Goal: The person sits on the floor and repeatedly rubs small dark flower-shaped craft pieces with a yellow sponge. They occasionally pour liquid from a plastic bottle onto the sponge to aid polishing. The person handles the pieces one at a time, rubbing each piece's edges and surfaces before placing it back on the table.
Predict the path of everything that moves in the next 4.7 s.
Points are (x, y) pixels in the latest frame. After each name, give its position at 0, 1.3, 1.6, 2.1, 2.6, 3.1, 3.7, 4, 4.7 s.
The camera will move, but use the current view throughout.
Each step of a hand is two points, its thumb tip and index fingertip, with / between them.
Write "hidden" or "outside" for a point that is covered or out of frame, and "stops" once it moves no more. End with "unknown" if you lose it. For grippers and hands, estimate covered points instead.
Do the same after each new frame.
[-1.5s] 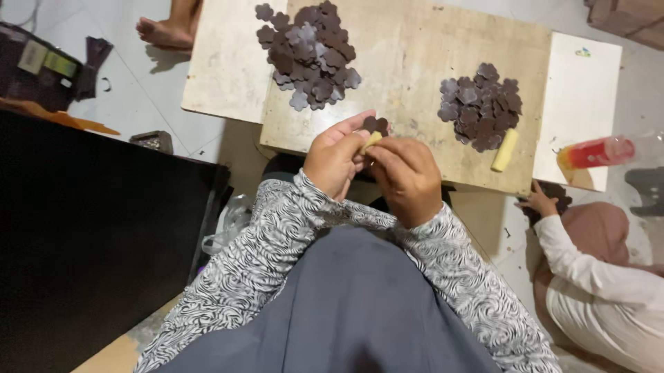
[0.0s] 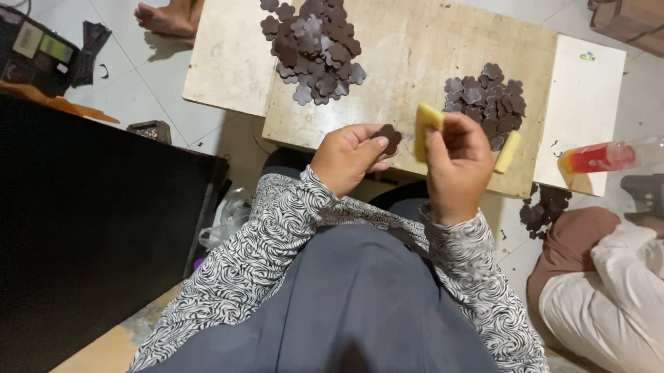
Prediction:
yellow sponge: (426, 128) (378, 147) (377, 142) (394, 140) (402, 151) (401, 129) (383, 149) (409, 166) (433, 197)
dark flower-shaped piece: (387, 139) (383, 132) (382, 129) (377, 131) (385, 139) (381, 141) (366, 127) (328, 91) hidden
left hand: (383, 142)/(393, 135) (369, 136)/(385, 132) (368, 134)/(385, 129) (365, 130)/(381, 125) (384, 148)/(389, 128) (374, 144)/(386, 135) (352, 129)/(359, 127) (326, 87)/(324, 77) (446, 91)/(445, 78)
right hand: (431, 131)/(440, 120) (384, 158)/(386, 147) (385, 156)/(384, 147) (395, 153)/(397, 145) (402, 139)/(399, 133) (407, 133)/(401, 117) (388, 155)/(387, 145) (417, 165)/(413, 151) (443, 191)/(437, 186)

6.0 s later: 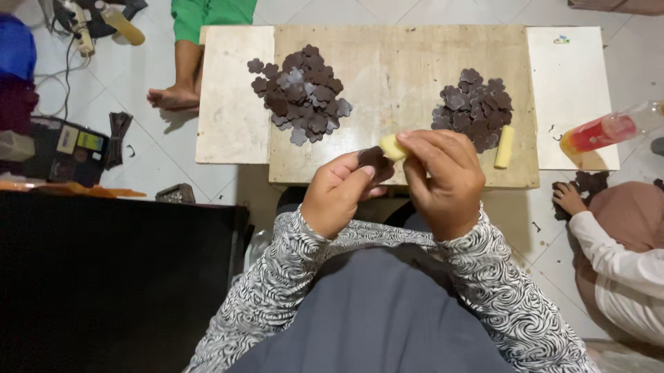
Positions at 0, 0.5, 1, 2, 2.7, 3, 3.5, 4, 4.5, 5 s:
yellow sponge: (393, 147) (364, 172) (379, 172) (406, 151) (402, 154) (394, 168) (414, 171) (377, 160) (389, 152) (394, 158)
dark flower-shaped piece: (375, 162) (363, 154) (370, 159) (386, 161) (387, 164) (382, 157) (391, 166) (387, 163) (383, 161) (377, 160)
left hand: (369, 169)/(387, 155) (358, 167)/(379, 151) (361, 166)/(382, 155) (375, 164)/(395, 153) (378, 166)/(396, 149) (380, 160)/(398, 146) (389, 174)/(381, 140) (386, 173)/(401, 161) (384, 162)/(397, 152) (368, 159)/(384, 159)
right hand: (406, 156)/(402, 140) (386, 175)/(378, 166) (388, 170)/(382, 165) (416, 153)/(410, 148) (411, 156)/(402, 148) (411, 168)/(400, 164) (415, 160)/(410, 152) (395, 166)/(386, 156) (405, 158)/(395, 145) (403, 166)/(397, 155)

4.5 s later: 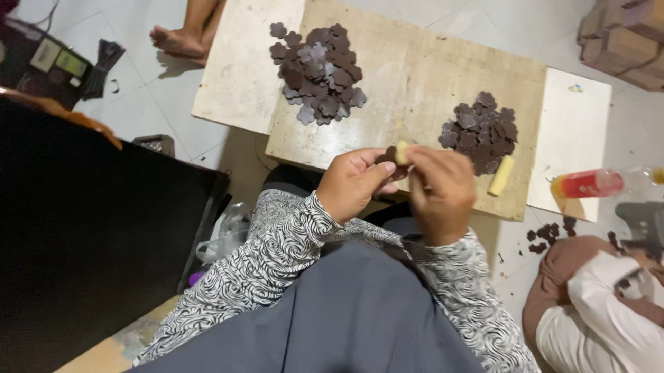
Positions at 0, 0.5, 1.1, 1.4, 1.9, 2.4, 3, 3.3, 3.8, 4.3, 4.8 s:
yellow sponge: (403, 153) (405, 161) (391, 164) (387, 158) (389, 153) (407, 149) (390, 164) (404, 164) (429, 157) (422, 152) (404, 155)
dark flower-shaped piece: (390, 162) (385, 159) (384, 158) (386, 163) (390, 173) (386, 155) (386, 147) (386, 166) (391, 156) (392, 162) (390, 155)
left hand: (391, 163)/(405, 156) (376, 156)/(391, 160) (383, 165)/(402, 159) (386, 171)/(405, 163) (384, 171)/(402, 163) (379, 161)/(399, 154) (378, 155)/(392, 146) (379, 169)/(383, 131) (394, 163)/(407, 163) (389, 169)/(404, 160) (378, 151)/(395, 158)
right hand: (416, 164)/(411, 148) (411, 171)/(410, 159) (398, 182)/(397, 166) (407, 169)/(404, 158) (406, 168)/(399, 153) (413, 168)/(408, 154) (393, 180)/(395, 166) (409, 171)/(418, 145) (429, 161)/(437, 148) (427, 163)/(426, 144) (412, 168)/(410, 150)

